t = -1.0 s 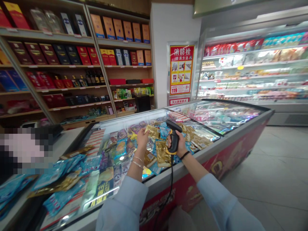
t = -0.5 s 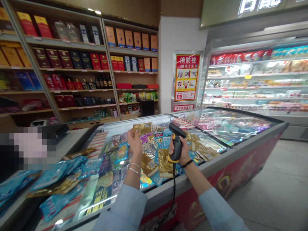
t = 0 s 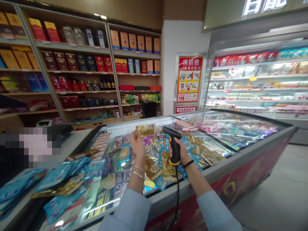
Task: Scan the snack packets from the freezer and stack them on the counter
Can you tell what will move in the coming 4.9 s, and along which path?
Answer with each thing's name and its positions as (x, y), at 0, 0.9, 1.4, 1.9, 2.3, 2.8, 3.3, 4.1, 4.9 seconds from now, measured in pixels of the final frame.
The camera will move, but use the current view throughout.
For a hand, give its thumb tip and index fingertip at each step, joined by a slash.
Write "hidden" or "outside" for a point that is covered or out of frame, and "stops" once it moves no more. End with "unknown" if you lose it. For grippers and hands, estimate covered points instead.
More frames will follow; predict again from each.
gold snack packet: hidden (145, 131) (147, 133) (118, 135) (82, 138) (83, 154) (81, 158) (92, 165) (92, 165)
right hand: (174, 138)/(170, 143) (174, 139)/(170, 143) (176, 138)/(171, 142) (175, 138)/(169, 142) (145, 145)/(140, 151) (98, 159)/(92, 170) (99, 161)/(92, 176) (102, 158)/(94, 172) (102, 159)/(94, 170)

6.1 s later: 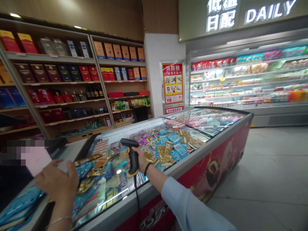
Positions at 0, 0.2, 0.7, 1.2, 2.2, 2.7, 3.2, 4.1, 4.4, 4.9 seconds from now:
gold snack packet: hidden hidden (166, 155) (166, 155) (154, 143) (146, 134) (139, 132) stops
left hand: (72, 158)/(69, 155) (99, 142)/(95, 139) (146, 137)/(146, 131) (162, 150)/(158, 150) (153, 142)/(150, 140) (143, 136)/(138, 137) (137, 135)/(133, 140) stops
right hand: (132, 145)/(129, 154) (154, 134)/(151, 140) (180, 130)/(176, 132) (181, 132)/(177, 134) (181, 133)/(177, 134) (180, 133)/(176, 136) (172, 132)/(167, 134) (168, 135)/(164, 139) stops

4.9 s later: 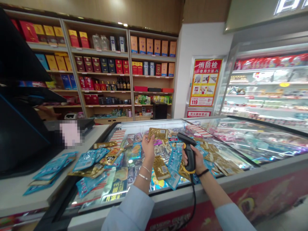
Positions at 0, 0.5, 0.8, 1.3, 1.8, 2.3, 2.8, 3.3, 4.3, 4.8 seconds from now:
gold snack packet: (158, 134) (156, 135) (130, 126) (98, 146) (102, 152) (106, 148) stops
left hand: (155, 134)/(149, 138) (155, 135)/(150, 139) (126, 128)/(120, 132) (97, 148)/(92, 139) (98, 151)/(89, 145) (107, 148)/(106, 142) (111, 149)/(107, 142) (134, 132)/(124, 124) (189, 149)/(183, 143) (190, 151)/(185, 144)
right hand: (190, 145)/(184, 148) (191, 145)/(185, 147) (179, 147)/(175, 148) (138, 157)/(137, 164) (133, 160)/(132, 168) (135, 156)/(133, 166) (136, 157)/(133, 166) (162, 145)/(158, 152) (209, 149)/(203, 150) (208, 148)/(202, 151)

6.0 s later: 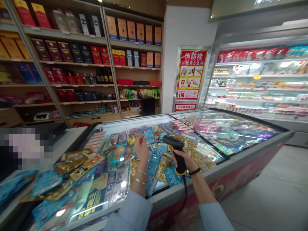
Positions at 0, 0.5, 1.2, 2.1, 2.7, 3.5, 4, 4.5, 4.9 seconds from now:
blue snack packet: (148, 136) (144, 132) (144, 131) (143, 135) (64, 152) (77, 160) (79, 158) (84, 157) (88, 156)
left hand: (144, 137)/(144, 136) (140, 131)/(140, 130) (139, 131)/(139, 130) (138, 135)/(138, 130) (65, 148)/(69, 147) (71, 159)/(70, 157) (74, 156)/(71, 157) (85, 145)/(86, 144) (125, 137)/(124, 132)
right hand: (174, 151)/(172, 151) (174, 148)/(171, 150) (175, 150)/(173, 151) (170, 149)/(167, 150) (99, 158)/(98, 163) (92, 164)/(91, 175) (95, 164)/(91, 173) (129, 144)/(128, 154) (165, 141)/(161, 143)

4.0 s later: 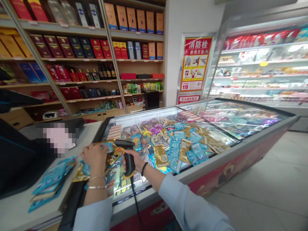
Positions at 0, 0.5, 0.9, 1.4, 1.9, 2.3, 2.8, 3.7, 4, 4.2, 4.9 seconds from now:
blue snack packet: (107, 148) (112, 146) (116, 145) stops
blue snack packet: hidden hidden hidden (178, 135) (178, 136) (175, 135) (167, 131) (151, 123) stops
left hand: (103, 145)/(100, 147) (113, 135)/(112, 134) (149, 126)/(147, 122) (176, 137)/(173, 135) (177, 139)/(172, 140) (173, 137)/(171, 137) unknown
right hand: (124, 150)/(123, 158) (154, 131)/(154, 140) (188, 127)/(183, 129) (192, 129)/(188, 132) (191, 129)/(186, 132) (192, 129)/(186, 132) (191, 130)/(187, 132) (180, 126)/(180, 129) (182, 129)/(180, 131) (181, 131)/(178, 132) (182, 133)/(179, 134)

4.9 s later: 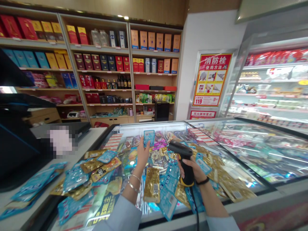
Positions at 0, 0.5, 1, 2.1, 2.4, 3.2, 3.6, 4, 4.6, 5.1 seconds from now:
blue snack packet: (149, 138) (151, 138) hidden (95, 165) (95, 165) (88, 168) stops
right hand: (182, 160)/(178, 159) (183, 157)/(179, 157) (152, 161)/(149, 161) (106, 166)/(106, 177) (108, 165)/(107, 174) (144, 155)/(147, 157) (212, 159)/(215, 158) (210, 156)/(212, 158) (215, 158)/(213, 161) (213, 154)/(211, 158)

